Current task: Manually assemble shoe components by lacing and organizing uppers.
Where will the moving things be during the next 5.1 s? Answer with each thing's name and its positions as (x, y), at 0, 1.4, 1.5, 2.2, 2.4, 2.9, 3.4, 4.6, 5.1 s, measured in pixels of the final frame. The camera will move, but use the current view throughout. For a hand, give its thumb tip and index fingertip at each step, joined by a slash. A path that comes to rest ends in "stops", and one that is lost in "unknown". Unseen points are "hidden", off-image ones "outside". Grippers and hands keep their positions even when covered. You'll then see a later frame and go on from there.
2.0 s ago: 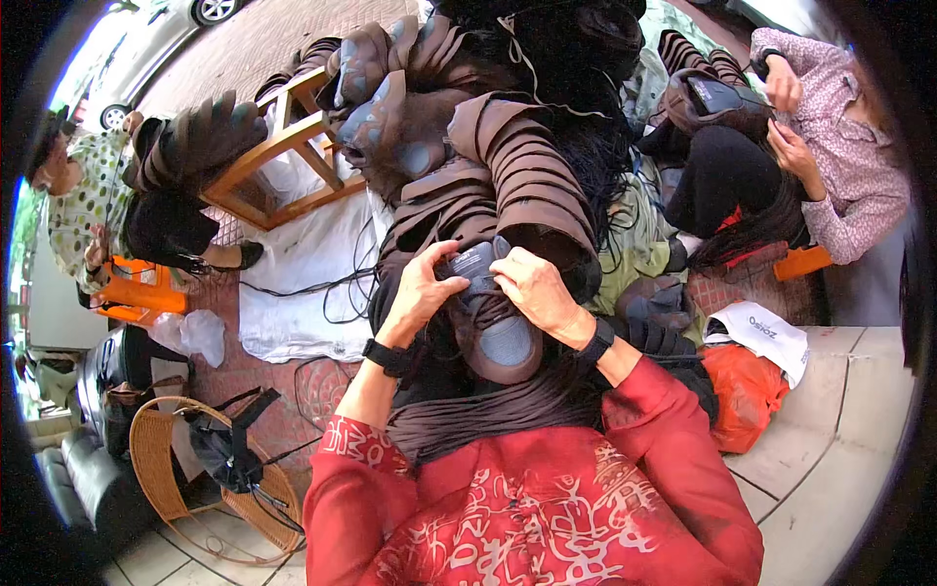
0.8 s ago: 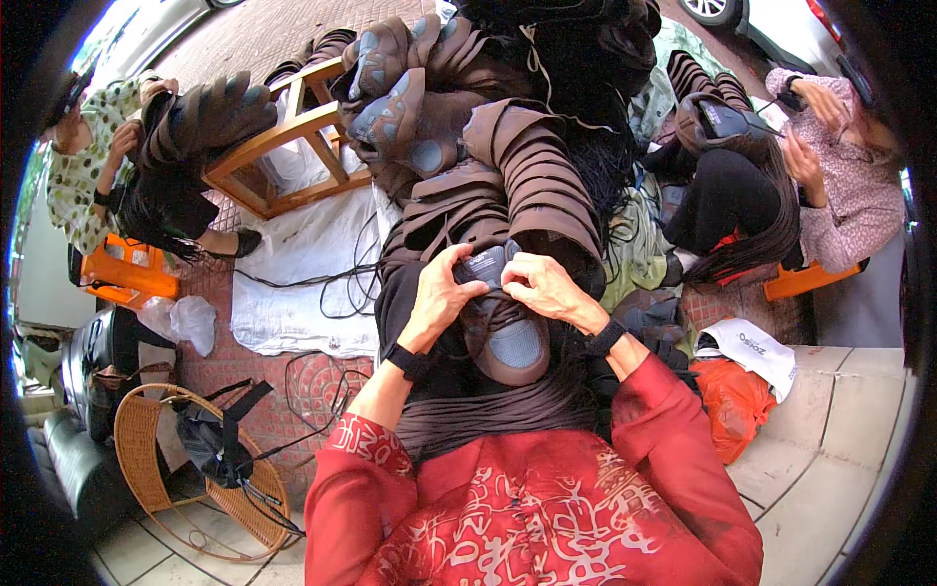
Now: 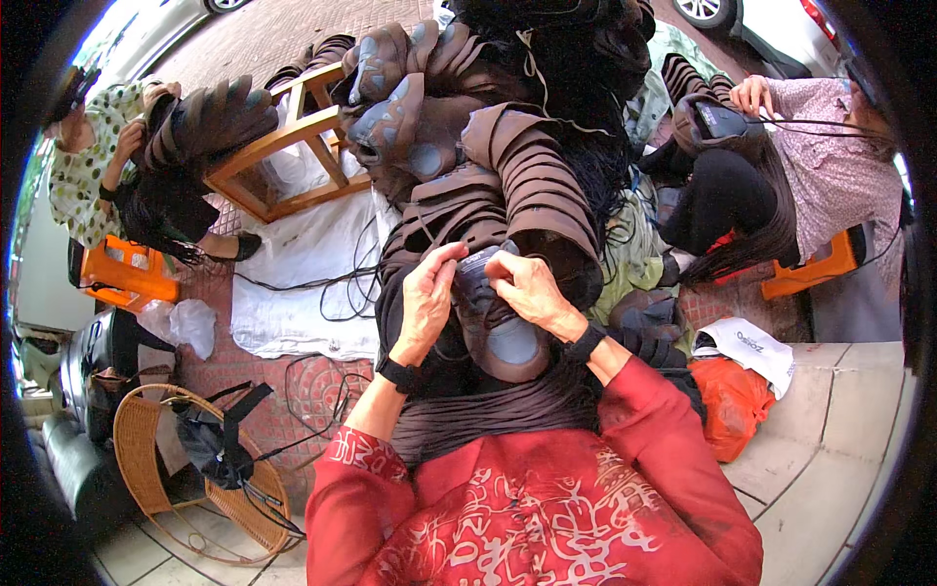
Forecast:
left hand: (458, 265)/(460, 244) (478, 284)/(474, 280) (478, 284)/(475, 280) (480, 298)/(486, 286) (487, 298)/(486, 288) (321, 297)/(331, 290) (416, 312)/(418, 312) (412, 303)/(398, 296) (380, 313)/(367, 311)
right hand: (496, 279)/(491, 272) (506, 342)/(510, 333) (506, 341)/(510, 334) (531, 239)/(535, 239) (531, 238)/(529, 230) (504, 269)/(502, 261) (514, 283)/(514, 276) (512, 263)/(513, 281) (520, 279)/(512, 274)

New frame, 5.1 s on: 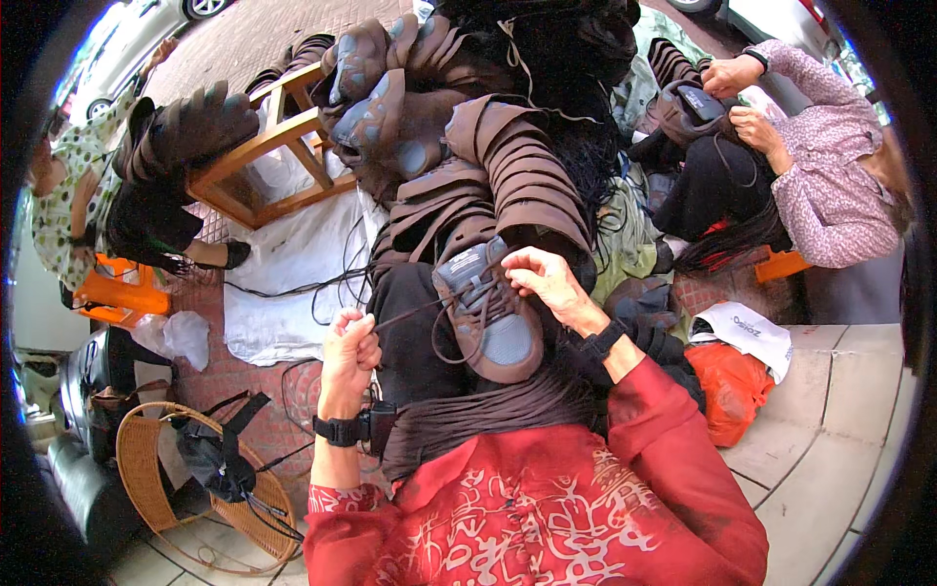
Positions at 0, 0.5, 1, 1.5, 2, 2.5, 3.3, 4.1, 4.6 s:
brown shoelace: (468, 300) (472, 304) (477, 305) (477, 306) (476, 307) (475, 305) (472, 305) (487, 293) (482, 300)
left hand: (370, 319)/(357, 317) (391, 318)/(380, 307) (436, 302)/(429, 287) (441, 300)/(434, 290) (436, 304)/(421, 297) (425, 319)/(408, 317) (409, 327)/(391, 330) (461, 328)/(459, 312) (458, 324)/(456, 301)
right hand: (511, 277)/(503, 271) (505, 285)/(507, 281) (519, 283)/(517, 274) (509, 276)/(510, 275) (496, 271)/(508, 287) (494, 275)/(510, 290) (486, 275)/(498, 261) (574, 211)/(579, 213) (510, 268)/(504, 253)

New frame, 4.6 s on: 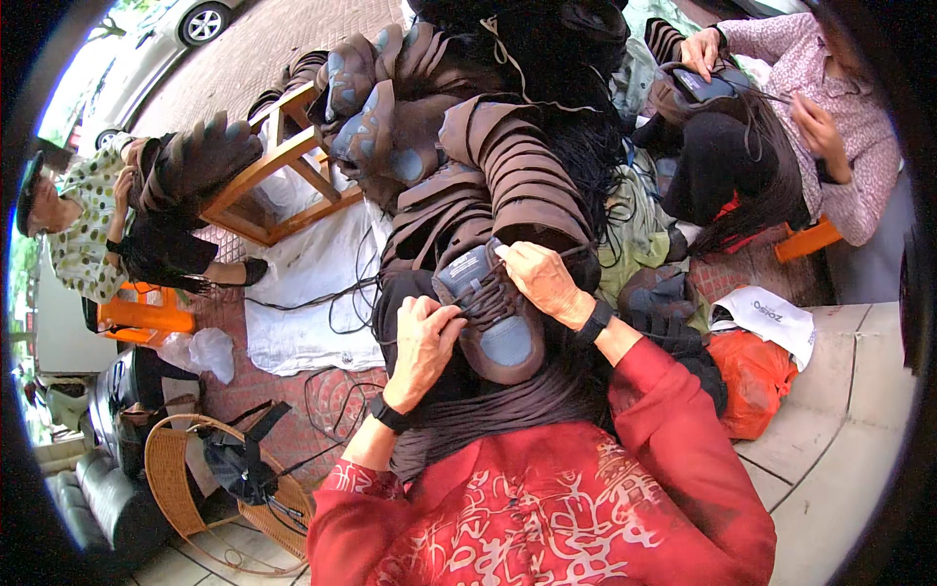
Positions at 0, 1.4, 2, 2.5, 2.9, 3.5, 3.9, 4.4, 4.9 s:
left hand: (462, 326)/(459, 303) (442, 321)/(436, 319) (447, 290)/(447, 279) (462, 294)/(455, 283) (463, 298)/(457, 289) (460, 294)/(455, 291) (468, 288)/(456, 295) (459, 301)/(448, 286) (341, 395)/(341, 384)
right hand: (512, 268)/(505, 254) (490, 272)/(510, 277) (503, 256)/(517, 261) (495, 273)/(503, 263) (498, 273)/(503, 265) (490, 278)/(490, 269) (484, 275)/(496, 272) (505, 264)/(511, 259) (657, 184)/(658, 180)

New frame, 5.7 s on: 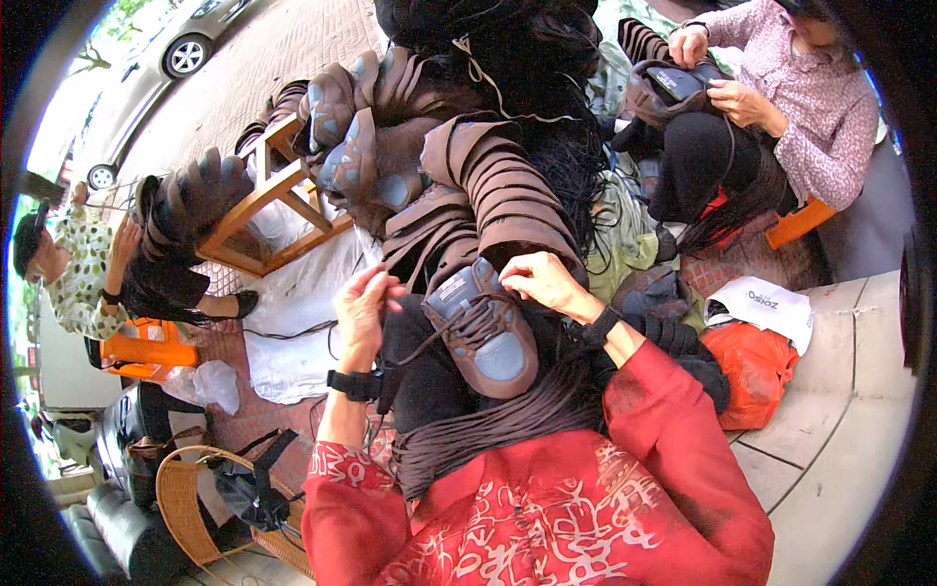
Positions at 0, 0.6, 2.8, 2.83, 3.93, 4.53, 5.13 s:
left hand: (383, 276)/(378, 263) (464, 266)/(469, 266) (441, 332)/(435, 335) (441, 333)/(436, 335) (414, 337)/(419, 332) (478, 285)/(477, 283) (472, 287)/(470, 285)
right hand: (506, 281)/(505, 283) (497, 280)/(503, 280) (478, 257)/(467, 247) (466, 273)/(452, 266) (469, 239)/(465, 237) (498, 278)/(478, 262) (493, 282)/(480, 266)

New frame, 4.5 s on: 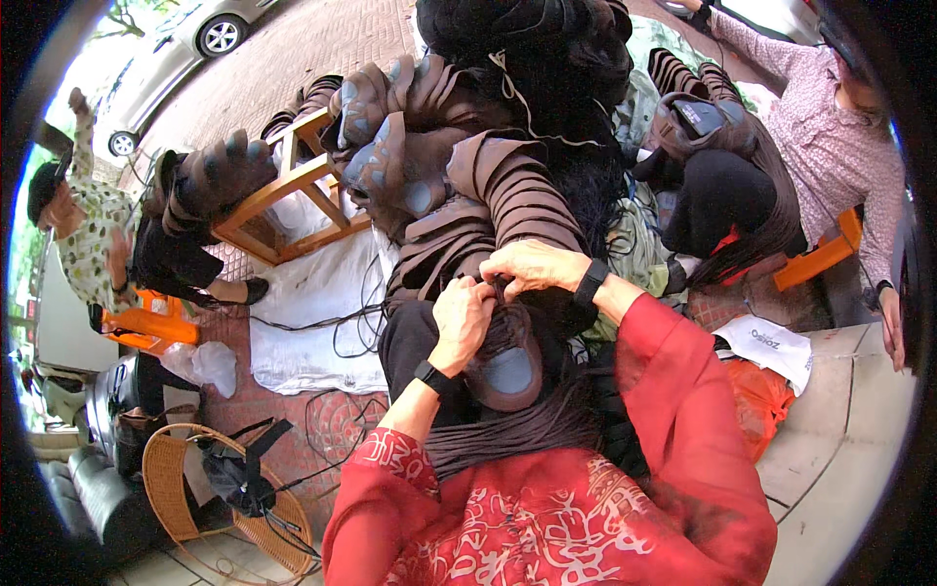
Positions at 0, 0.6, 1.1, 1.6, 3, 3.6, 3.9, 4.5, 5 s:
brown and blue shoe upper: (501, 349) (496, 352) (492, 345) (482, 346) (501, 356) stops
brown shoelace: (496, 325) (492, 329) (476, 325) (469, 331) (461, 354) (466, 358) (492, 340) (483, 304) (466, 316)
left hand: (492, 300)/(491, 298) (486, 301)/(484, 299) (311, 345)/(311, 348) (344, 264)/(357, 262) (485, 325)/(481, 296) (458, 330)/(453, 308) (436, 332)/(465, 316) (436, 299)/(445, 288) (424, 285)/(422, 294)
right hand: (512, 295)/(494, 278) (507, 298)/(496, 281) (497, 297)/(493, 279) (515, 230)/(493, 242) (403, 335)/(401, 334) (392, 322)/(402, 316) (396, 310)/(403, 291) (437, 206)/(430, 209) (487, 333)/(489, 326)

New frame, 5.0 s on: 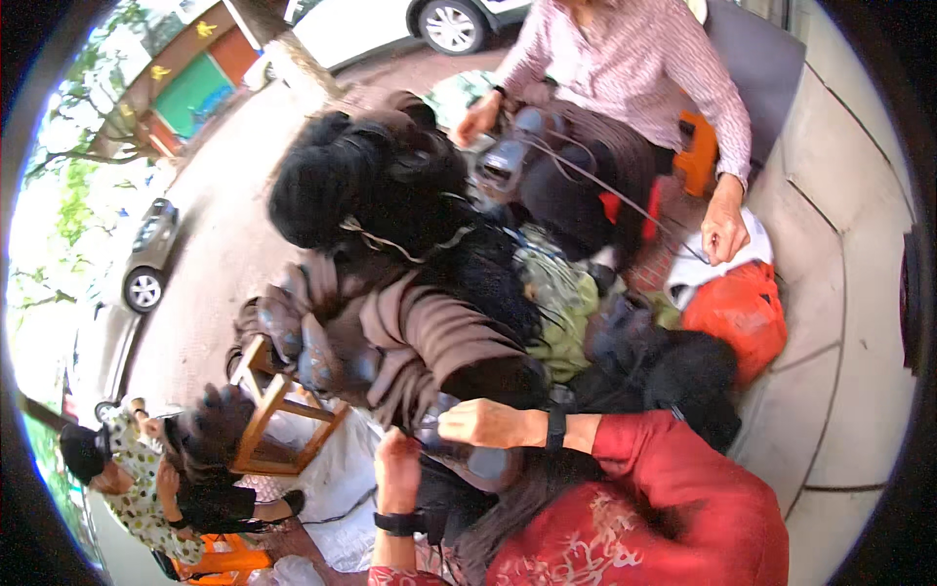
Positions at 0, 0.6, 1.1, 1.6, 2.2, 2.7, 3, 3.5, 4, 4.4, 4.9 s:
brown shoelace: (433, 437) (396, 438) (408, 433) (415, 444) (412, 440) (437, 438) (432, 440) (443, 431) (445, 434) (441, 442) (443, 428)
left hand: (394, 432)/(396, 439) (411, 444)/(414, 433) (398, 441)/(399, 426) (402, 445)/(403, 427) (401, 432)/(404, 427) (420, 432)/(414, 429) (426, 427)/(419, 424) (435, 426)/(428, 425) (435, 431)/(430, 425) (425, 431)/(425, 416) (429, 420)/(426, 414)
right hand: (451, 440)/(450, 435) (383, 419)/(384, 417) (405, 387)/(397, 396) (409, 437)/(404, 430) (408, 432)/(410, 425) (423, 428)/(424, 433) (425, 426)/(427, 429) (434, 417)/(431, 421) (419, 419)/(416, 417) (415, 423)/(409, 420) (418, 411)/(415, 409)

